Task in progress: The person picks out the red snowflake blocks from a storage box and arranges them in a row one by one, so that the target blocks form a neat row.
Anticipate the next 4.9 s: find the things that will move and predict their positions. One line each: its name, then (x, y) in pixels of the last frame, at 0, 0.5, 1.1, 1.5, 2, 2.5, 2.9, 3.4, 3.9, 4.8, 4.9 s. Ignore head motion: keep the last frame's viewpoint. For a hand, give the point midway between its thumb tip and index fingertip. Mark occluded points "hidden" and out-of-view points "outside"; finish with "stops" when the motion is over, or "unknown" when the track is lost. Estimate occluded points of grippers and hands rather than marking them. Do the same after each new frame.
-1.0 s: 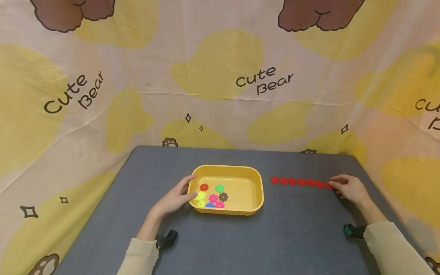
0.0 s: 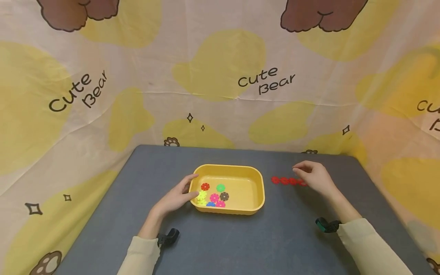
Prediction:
red snowflake block: (205, 186) (205, 186) (205, 186) (205, 186) (205, 186) (205, 185) (206, 186) (207, 184) (211, 181) (236, 191) (241, 192)
right hand: (291, 170) (260, 172) (229, 172) (211, 173) (201, 180) (201, 186) (202, 189) (202, 186) (206, 184) (232, 195) (237, 196)

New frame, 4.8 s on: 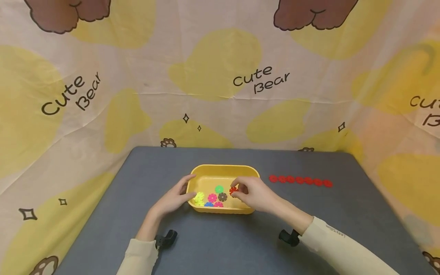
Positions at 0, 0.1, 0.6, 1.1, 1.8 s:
red snowflake block: (233, 190) (237, 192) (268, 185) (306, 180) (329, 174)
right hand: (229, 194) (234, 195) (264, 188) (304, 180) (329, 173)

